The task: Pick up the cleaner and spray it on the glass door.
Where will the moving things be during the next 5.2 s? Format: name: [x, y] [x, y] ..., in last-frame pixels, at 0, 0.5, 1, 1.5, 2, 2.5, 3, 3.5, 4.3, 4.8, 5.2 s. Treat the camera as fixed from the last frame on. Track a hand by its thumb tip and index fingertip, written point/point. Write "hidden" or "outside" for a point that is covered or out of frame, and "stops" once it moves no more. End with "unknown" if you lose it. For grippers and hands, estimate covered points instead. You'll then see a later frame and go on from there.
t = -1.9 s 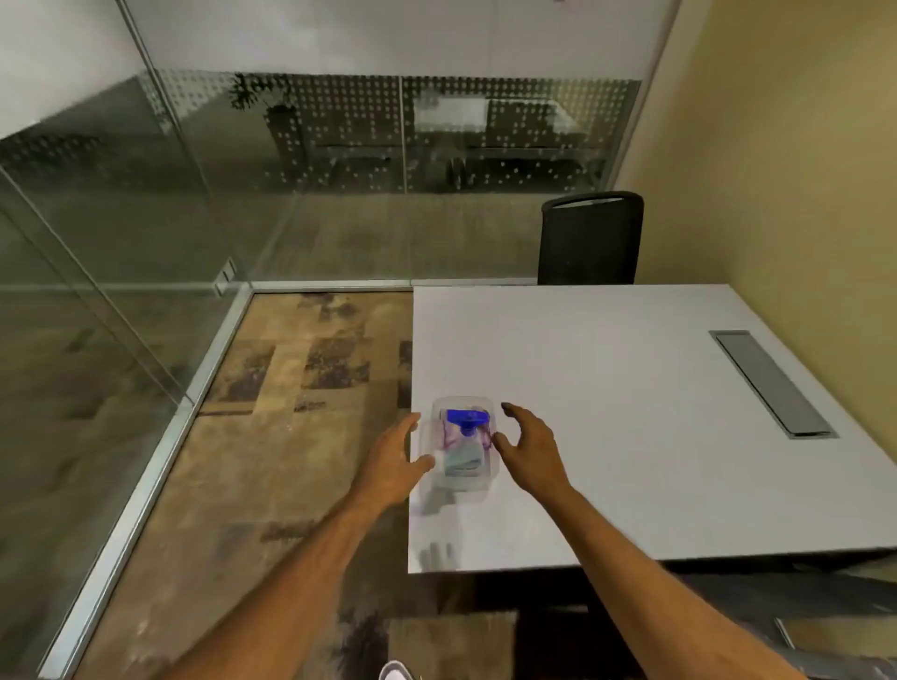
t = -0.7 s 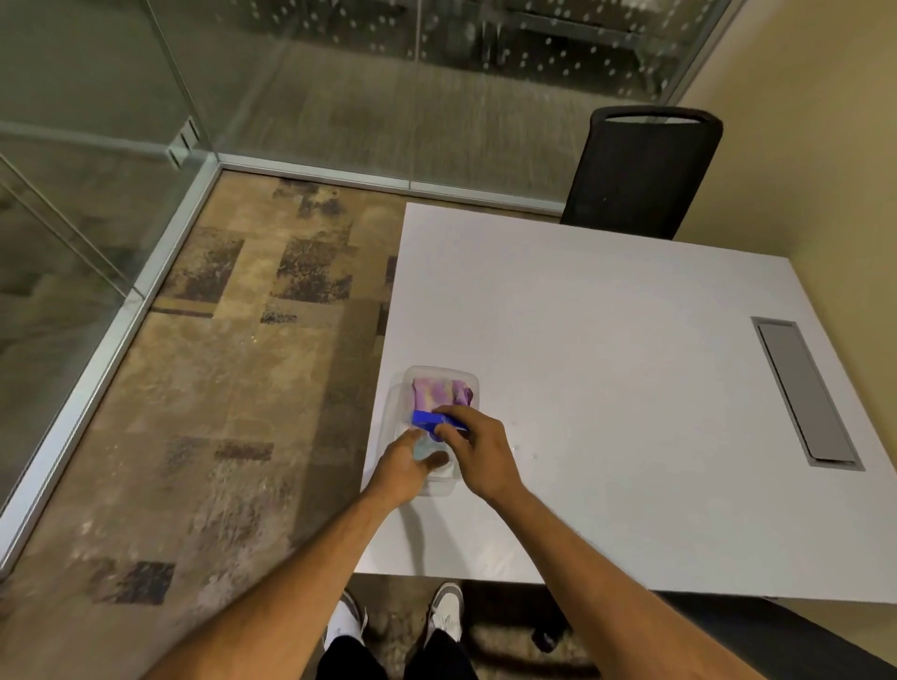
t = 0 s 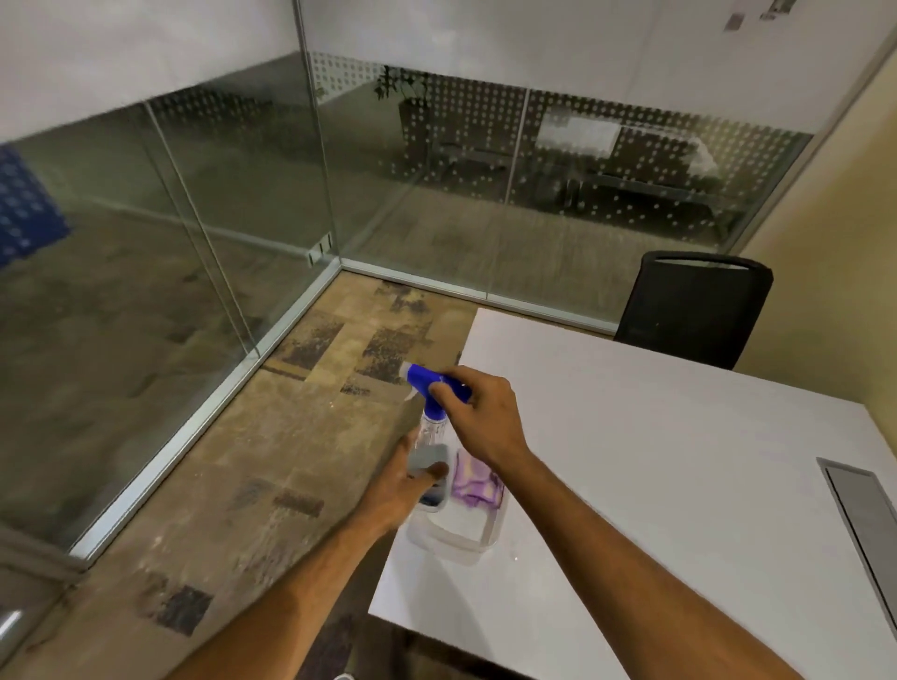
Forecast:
clear spray bottle with blue trigger: [433, 439] [275, 411] outside outside hidden hidden hidden hidden hidden hidden hidden
left hand: [442, 465]/[409, 417] [337, 477]/[245, 410] outside outside unknown
right hand: [432, 383]/[431, 375] [256, 314]/[250, 313] outside unknown

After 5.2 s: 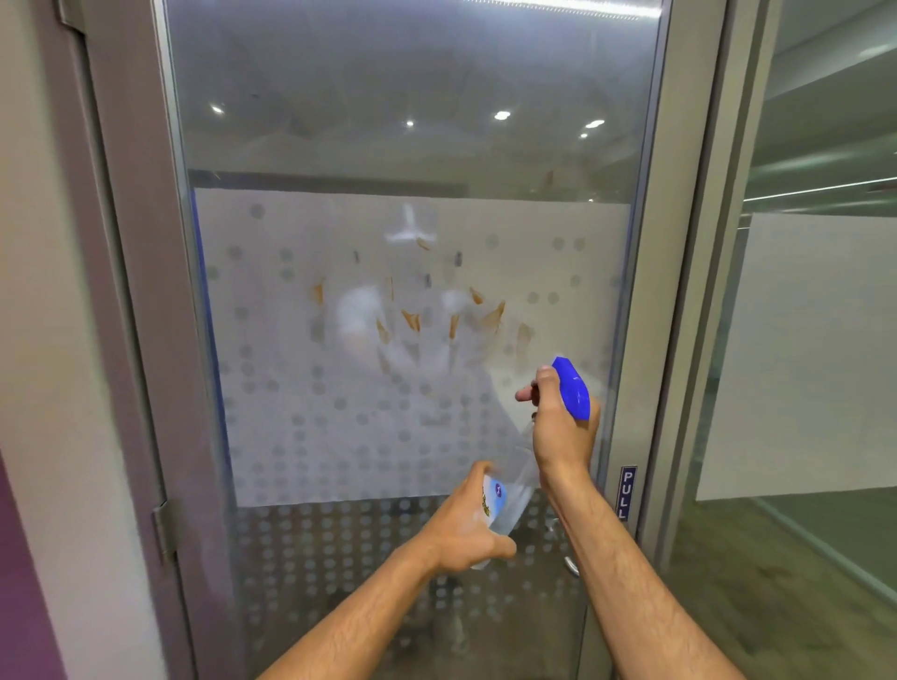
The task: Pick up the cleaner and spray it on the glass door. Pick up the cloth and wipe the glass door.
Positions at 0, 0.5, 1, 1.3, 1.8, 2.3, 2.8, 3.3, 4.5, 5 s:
clear spray bottle with blue trigger: [527, 456] [423, 446] [364, 471] [354, 502] [412, 536] [605, 644] outside outside hidden hidden
left hand: [512, 547]/[498, 464] [422, 534]/[408, 458] [364, 568]/[358, 489] [357, 600]/[359, 518] [395, 641]/[405, 551] outside/[568, 653] outside outside unknown
right hand: [543, 368]/[523, 395] [436, 357]/[419, 389] [354, 393]/[347, 408] [334, 435]/[335, 437] [405, 453]/[403, 475] [603, 577]/[612, 545] outside outside unknown

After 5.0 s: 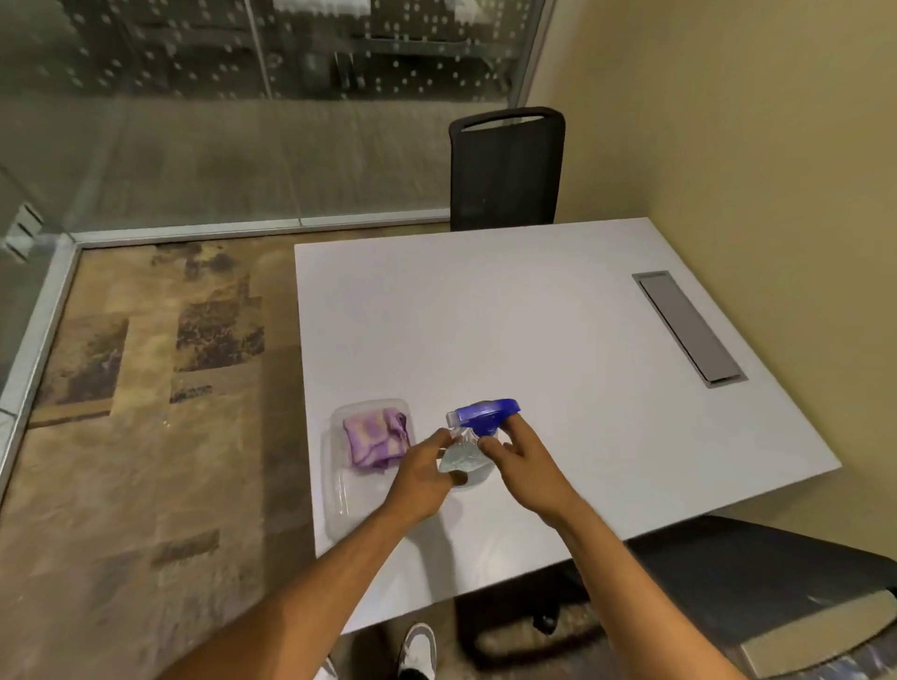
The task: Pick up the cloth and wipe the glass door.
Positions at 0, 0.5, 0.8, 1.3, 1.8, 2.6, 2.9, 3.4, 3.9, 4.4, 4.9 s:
clear spray bottle with blue trigger: [472, 440] [486, 459] [482, 466] [484, 466] [484, 466] [484, 466] [484, 466] [484, 466] [484, 466] [484, 466] hidden
purple and white cloth: [377, 436] [377, 436] [377, 436] [377, 436] [377, 436] [378, 431] [369, 425] [334, 436] [216, 504] outside outside
left hand: [464, 484]/[476, 437] [470, 483]/[472, 462] [472, 479]/[484, 461] [436, 478]/[440, 454] [366, 461]/[351, 445] [348, 432]/[371, 433] [351, 416]/[381, 422] [318, 438]/[301, 403] [170, 508]/[184, 485] outside outside
right hand: [486, 442]/[473, 417] [498, 465]/[491, 435] [495, 473]/[492, 446] [512, 482]/[506, 475] [405, 482]/[393, 476] [371, 461]/[367, 434] [379, 431]/[365, 425] [350, 424]/[336, 426] [225, 441]/[192, 449] outside outside

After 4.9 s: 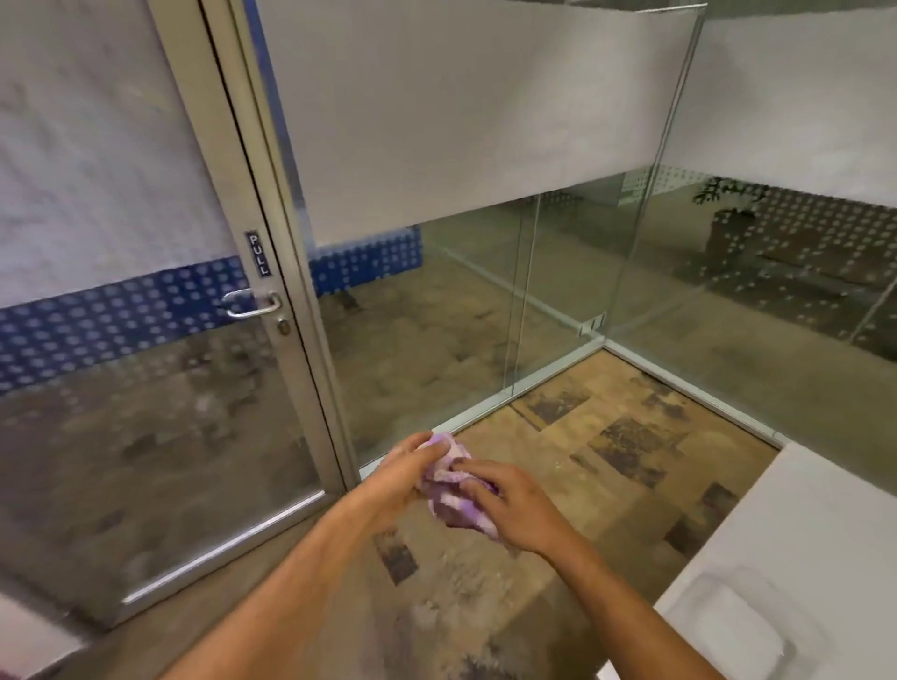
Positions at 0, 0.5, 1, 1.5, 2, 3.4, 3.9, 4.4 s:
purple and white cloth: [454, 485] [292, 491] [168, 492] [115, 430] [98, 418] [59, 297] [35, 217] [64, 209]
left hand: [447, 447]/[446, 439] [253, 485]/[272, 458] [159, 446]/[182, 440] [95, 380]/[132, 398] [55, 368]/[64, 371] [56, 299]/[59, 284] [40, 224]/[35, 220] outside
right hand: [462, 481]/[444, 471] [311, 422]/[295, 431] [241, 436]/[264, 424] [118, 425]/[125, 388] [98, 404]/[97, 398] [71, 284]/[65, 269] [28, 236]/[46, 188] [62, 221]/[90, 185]

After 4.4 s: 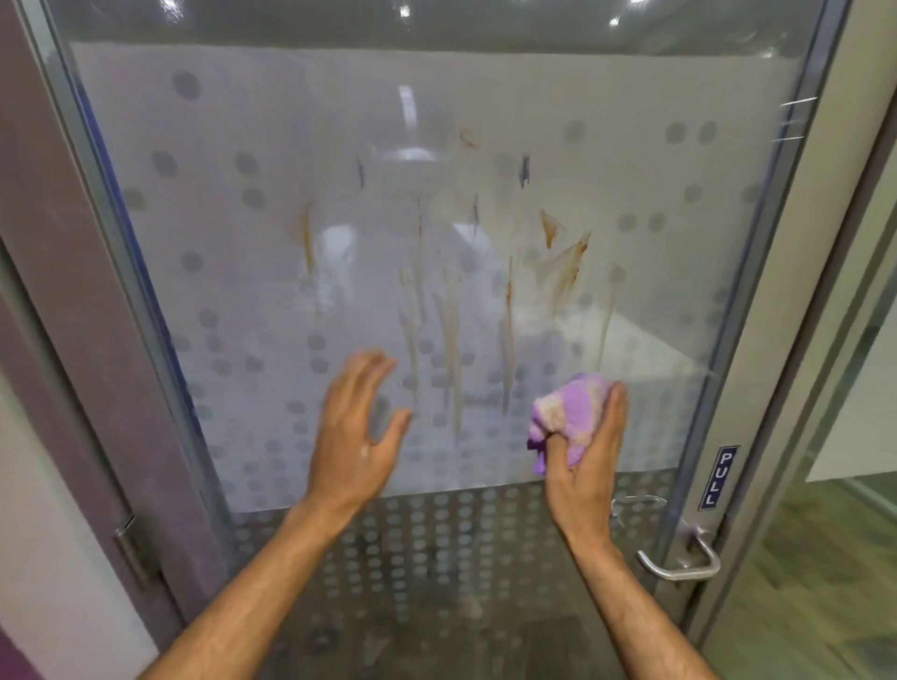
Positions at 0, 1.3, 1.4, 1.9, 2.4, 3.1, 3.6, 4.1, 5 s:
purple and white cloth: [568, 419] [395, 413] [464, 407] [641, 400] [598, 372] [406, 392] [651, 318] [643, 287] [657, 294]
left hand: [405, 409]/[389, 362] [324, 367]/[274, 313] [323, 367]/[272, 313] [321, 368]/[270, 309] [330, 349]/[262, 286] [328, 351]/[264, 283] [315, 277]/[252, 203] [321, 286]/[254, 210] [320, 283]/[258, 210]
right hand: [557, 435]/[612, 386] [380, 427]/[388, 379] [446, 416]/[455, 371] [633, 394]/[676, 359] [582, 354]/[634, 340] [394, 405]/[417, 342] [640, 318]/[684, 286] [618, 262]/[680, 234] [644, 286]/[687, 246]

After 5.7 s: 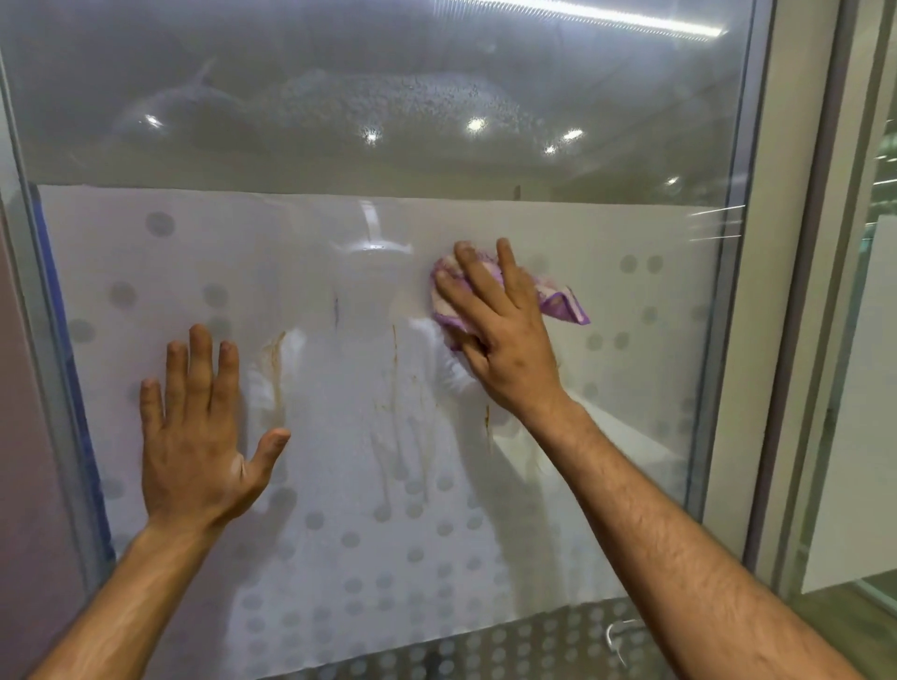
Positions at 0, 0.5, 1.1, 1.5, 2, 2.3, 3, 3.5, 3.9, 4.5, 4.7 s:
purple and white cloth: [493, 296] [590, 274] [364, 315] [523, 266] [684, 329] [585, 384] [630, 389] [538, 418] [596, 433] [482, 371] [468, 430]
right hand: [459, 322]/[454, 269] [567, 255]/[612, 220] [322, 351]/[297, 296] [490, 285]/[485, 227] [671, 308]/[712, 275] [554, 382]/[576, 341] [600, 365]/[618, 329] [502, 433]/[504, 390] [566, 436]/[577, 388] [437, 388]/[444, 339] [431, 458]/[419, 413]

